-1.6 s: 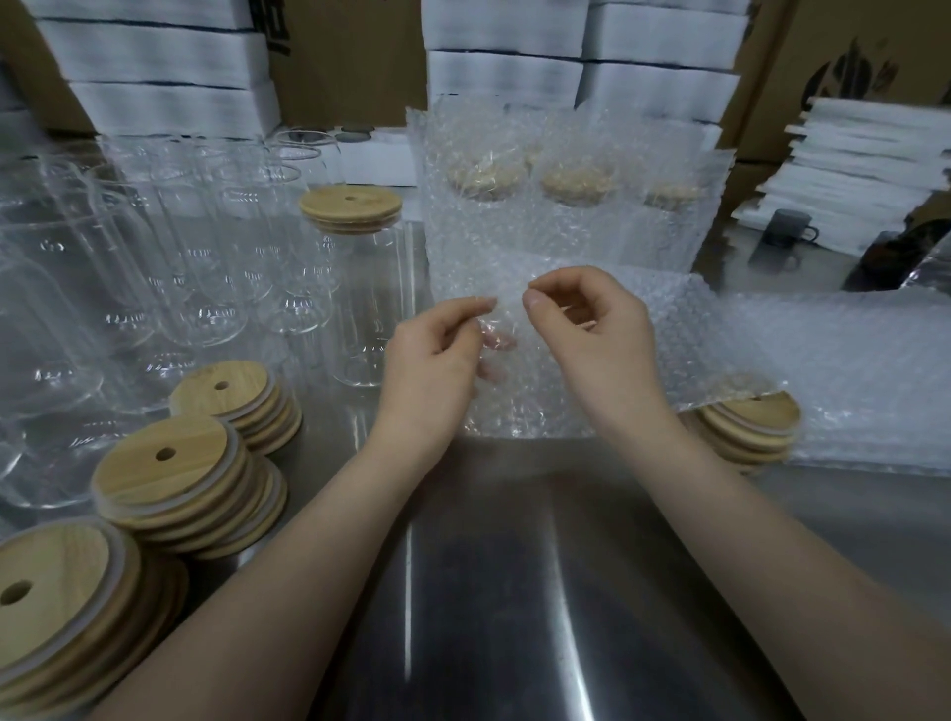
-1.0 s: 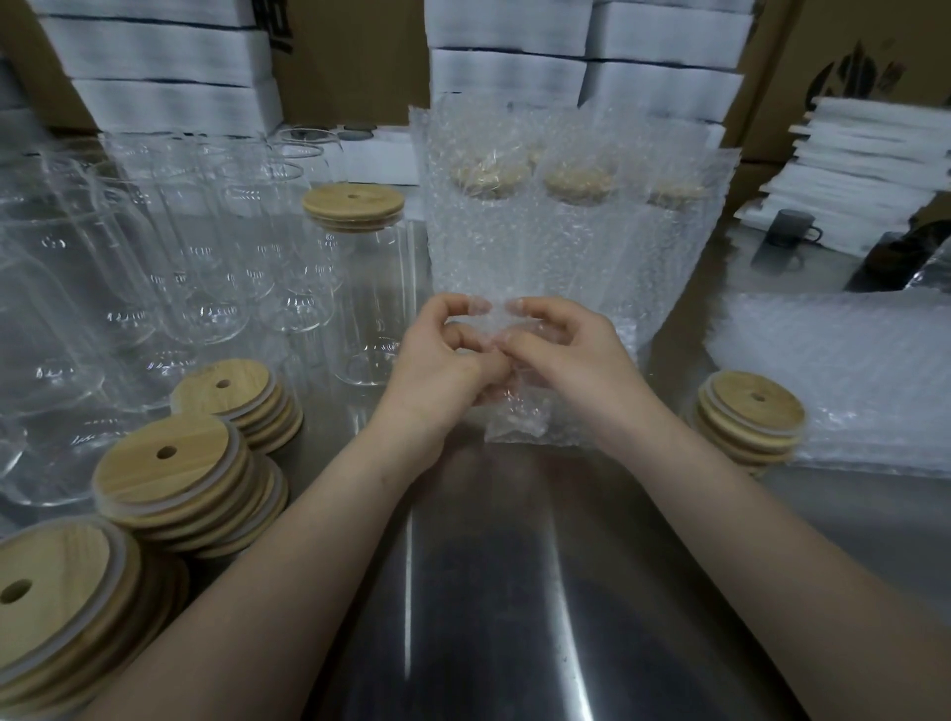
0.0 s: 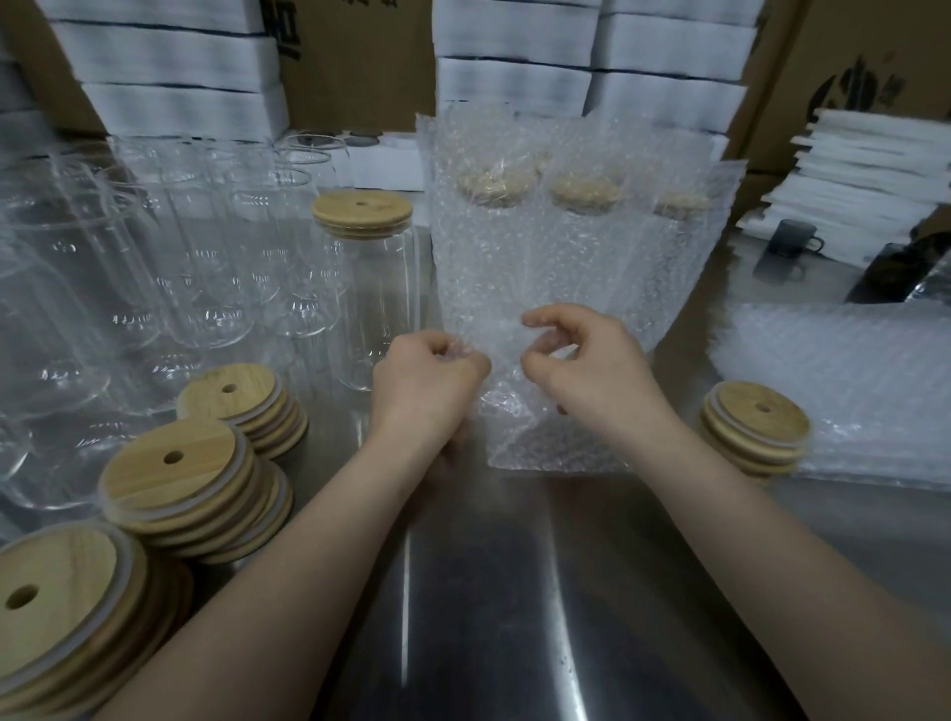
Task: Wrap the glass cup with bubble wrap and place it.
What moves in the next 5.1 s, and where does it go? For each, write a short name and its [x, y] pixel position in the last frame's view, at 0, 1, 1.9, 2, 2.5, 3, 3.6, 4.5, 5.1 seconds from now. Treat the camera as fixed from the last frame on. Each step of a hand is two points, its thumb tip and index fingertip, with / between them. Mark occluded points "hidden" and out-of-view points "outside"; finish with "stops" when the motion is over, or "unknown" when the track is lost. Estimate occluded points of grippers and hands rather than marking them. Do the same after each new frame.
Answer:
bubble wrap bag: [538, 404] [543, 423] [552, 415] [552, 413] [543, 412] [516, 403] [530, 404] [519, 417] [496, 394]
glass cup with wooden lid: [373, 293] [373, 293] [513, 237] [524, 234] [562, 269] [582, 256] [593, 257] [599, 269] [533, 299]
left hand: [477, 356]/[471, 373] [462, 342]/[475, 369] [489, 341]/[485, 377] [486, 344]/[480, 370] [451, 329]/[448, 335] [486, 291]/[478, 280] [482, 307]/[480, 302] [542, 382]/[508, 253] [542, 327]/[462, 224]
right hand: [528, 351]/[513, 317] [336, 282]/[375, 164] [574, 201]/[590, 183] [574, 202]/[604, 181] [573, 233]/[639, 165] [600, 225]/[680, 184] [614, 223]/[695, 188] [618, 213]/[692, 177] [528, 269]/[579, 207]

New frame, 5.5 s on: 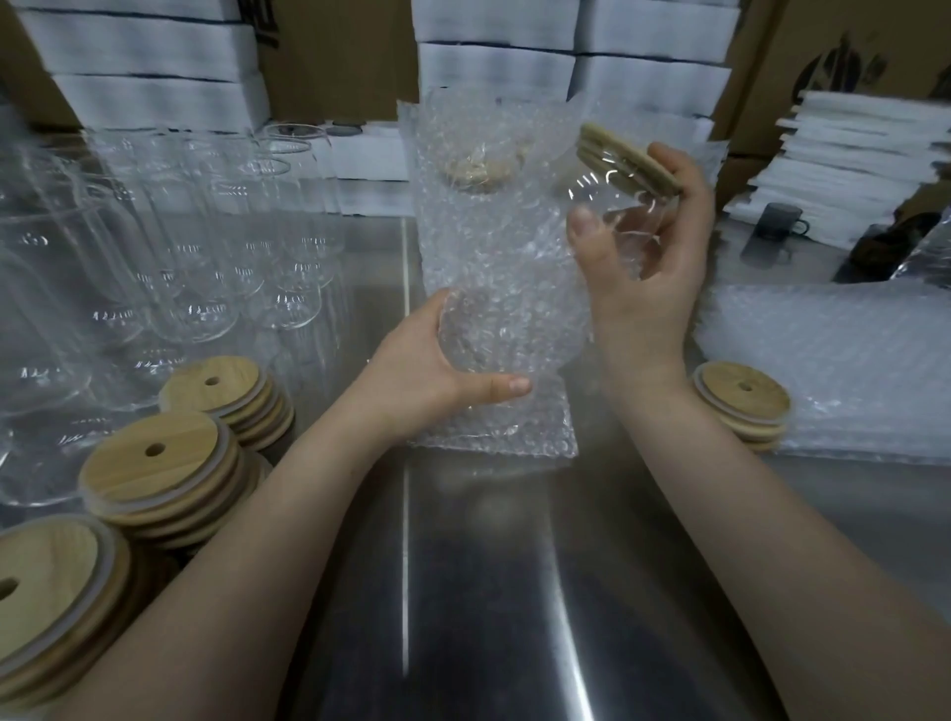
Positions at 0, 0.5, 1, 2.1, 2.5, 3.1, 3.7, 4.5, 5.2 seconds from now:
bubble wrap bag: [505, 342] [497, 330] [482, 329] [469, 282] [467, 275] [510, 283] [507, 286] [487, 293] [487, 300]
glass cup with wooden lid: [565, 260] [536, 272] [499, 300] [470, 304] [470, 301] [506, 309] [504, 308] [488, 312] [488, 316]
left hand: [536, 389]/[490, 292] [535, 354]/[495, 287] [524, 350]/[480, 278] [477, 318]/[458, 265] [478, 288]/[440, 250] [493, 431]/[484, 304] [445, 374]/[459, 343] [421, 237]/[427, 227] [420, 238]/[411, 204]
right hand: [577, 209]/[643, 155] [527, 228]/[584, 174] [477, 264]/[520, 206] [583, 245]/[589, 166] [540, 248]/[531, 239] [578, 245]/[566, 241] [582, 249]/[572, 249] [547, 220]/[535, 195] [563, 237]/[553, 196]

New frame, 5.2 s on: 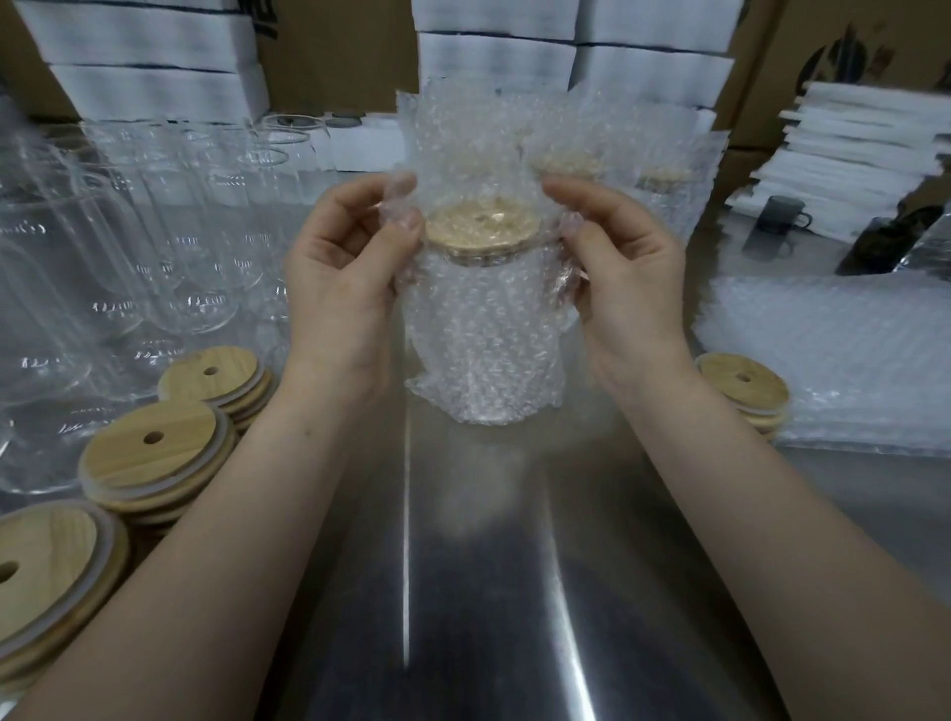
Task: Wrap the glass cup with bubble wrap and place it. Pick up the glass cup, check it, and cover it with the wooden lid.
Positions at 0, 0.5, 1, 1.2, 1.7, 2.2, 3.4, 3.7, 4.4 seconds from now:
bubble wrap bag: [484, 290] [487, 309] [480, 301] [474, 303] [451, 290] [352, 252] [375, 182] [378, 185] [355, 137]
glass cup with wooden lid: [486, 306] [487, 306] [480, 298] [474, 298] [447, 274] [349, 235] [374, 182] [377, 185] [356, 146]
left hand: [417, 227]/[408, 193] [414, 265]/[419, 243] [431, 241]/[438, 232] [449, 254]/[403, 235] [485, 281]/[447, 221] [445, 274]/[298, 209] [430, 336]/[445, 327] [430, 337]/[445, 328] [382, 313]/[377, 272]
right hand: [561, 226]/[551, 185] [562, 246]/[568, 226] [531, 237]/[526, 219] [488, 252]/[509, 216] [422, 280]/[445, 217] [308, 259]/[357, 166] [356, 154]/[372, 122] [370, 163]/[381, 102] [260, 193]/[280, 187]

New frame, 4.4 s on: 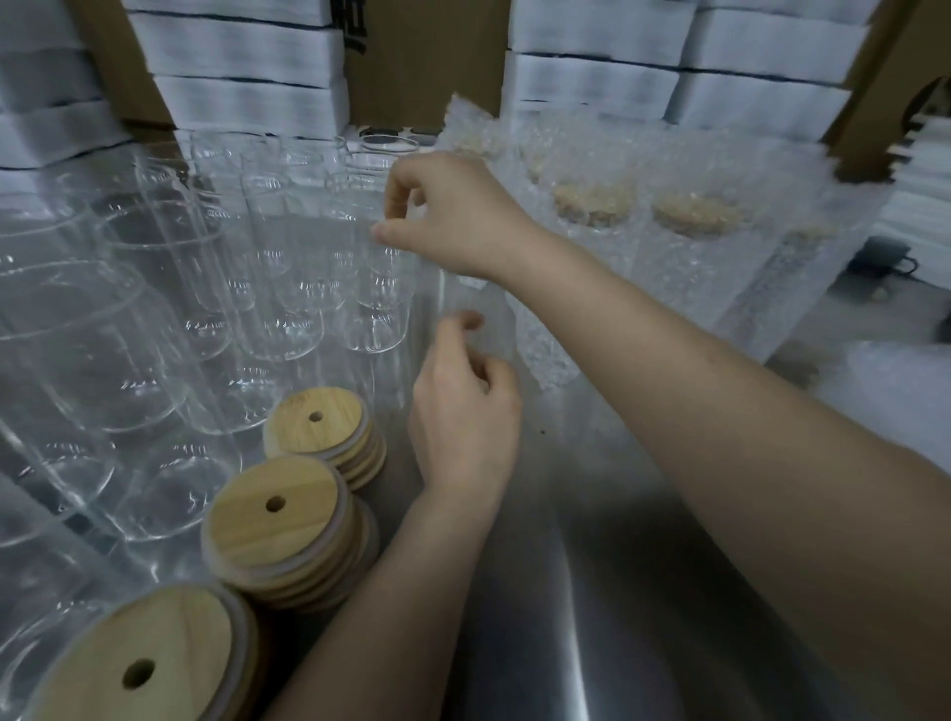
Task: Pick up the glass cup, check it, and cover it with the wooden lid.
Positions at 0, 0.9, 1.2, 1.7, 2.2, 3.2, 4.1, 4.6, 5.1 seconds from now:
clear glass cup without lid: [373, 271] [546, 346] [560, 339] [587, 316] [551, 333] [571, 360] [626, 377] [639, 376] [644, 377]
left hand: [486, 359]/[483, 314] [610, 363]/[527, 287] [584, 341]/[535, 290] [581, 338]/[554, 289] [572, 337]/[551, 308] [598, 306]/[579, 310] [692, 373]/[603, 334] [704, 366]/[625, 277] [702, 369]/[619, 280]
right hand: [372, 227]/[392, 221] [614, 343]/[585, 301] [600, 347]/[588, 303] [649, 317]/[643, 277] [609, 334]/[603, 299] [671, 300]/[587, 293] [746, 286]/[626, 295] [728, 303]/[637, 313] [734, 301]/[646, 320]

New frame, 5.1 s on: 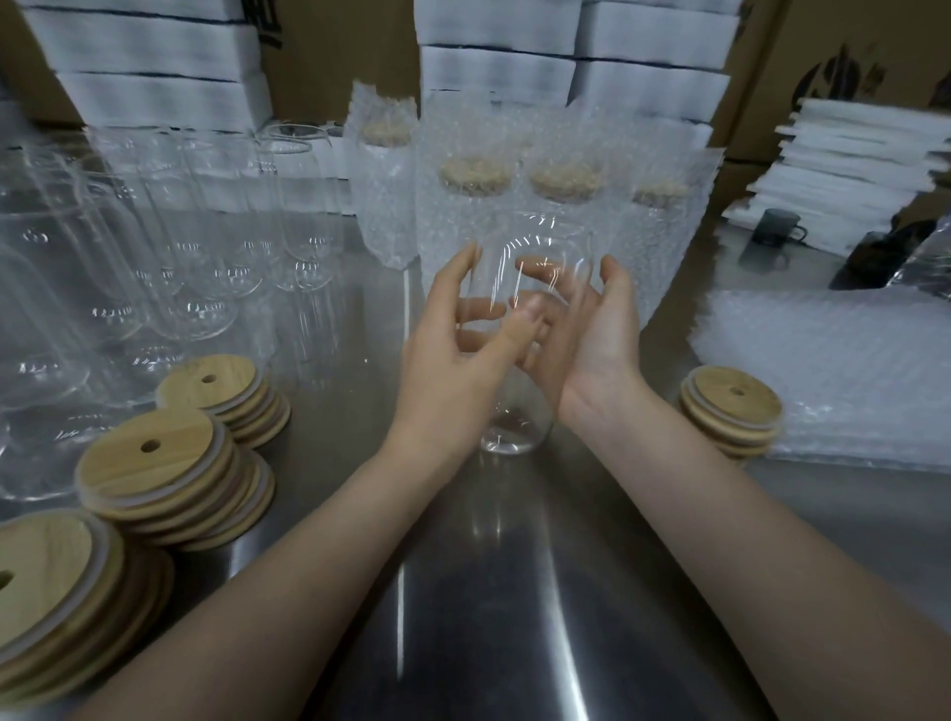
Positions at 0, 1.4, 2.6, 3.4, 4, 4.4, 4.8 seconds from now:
clear glass cup without lid: [526, 330] [528, 339] [524, 338] [520, 328] [517, 322] [505, 297] [497, 306]
left hand: [536, 304]/[481, 238] [505, 294]/[498, 262] [484, 266]/[517, 270] [491, 271]/[488, 236] [529, 295]/[506, 252] [547, 372]/[480, 238] [520, 360]/[478, 240]
right hand: [593, 255]/[515, 275] [599, 244]/[543, 275] [590, 252]/[522, 265] [593, 235]/[531, 239] [589, 211]/[538, 216] [570, 241]/[511, 224] [539, 237]/[510, 246]

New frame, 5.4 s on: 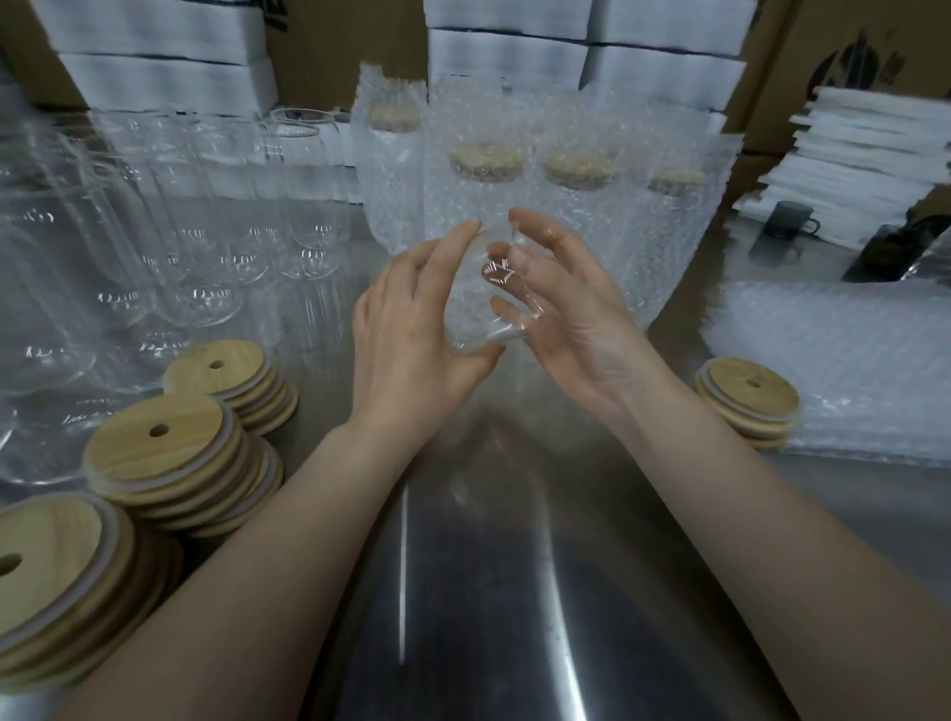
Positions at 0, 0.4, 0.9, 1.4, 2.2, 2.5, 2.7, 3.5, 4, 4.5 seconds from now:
clear glass cup without lid: [490, 285] [481, 269] [498, 280] [516, 307] [389, 259] [415, 278] [438, 281] [447, 290] [426, 287] [458, 293]
left hand: [504, 336]/[461, 223] [506, 318]/[428, 200] [513, 342]/[464, 221] [513, 355]/[499, 242] [385, 215]/[413, 237] [336, 226]/[448, 265] [369, 229]/[473, 260] [382, 231]/[501, 268] [370, 233]/[482, 274] [401, 244]/[506, 284]
right hand: [503, 260]/[504, 219] [498, 290]/[499, 205] [554, 241]/[536, 237] [549, 236]/[543, 251] [486, 306]/[485, 238] [431, 353]/[464, 227] [414, 354]/[458, 224] [487, 249]/[471, 232] [445, 337]/[452, 226] [404, 348]/[485, 244]

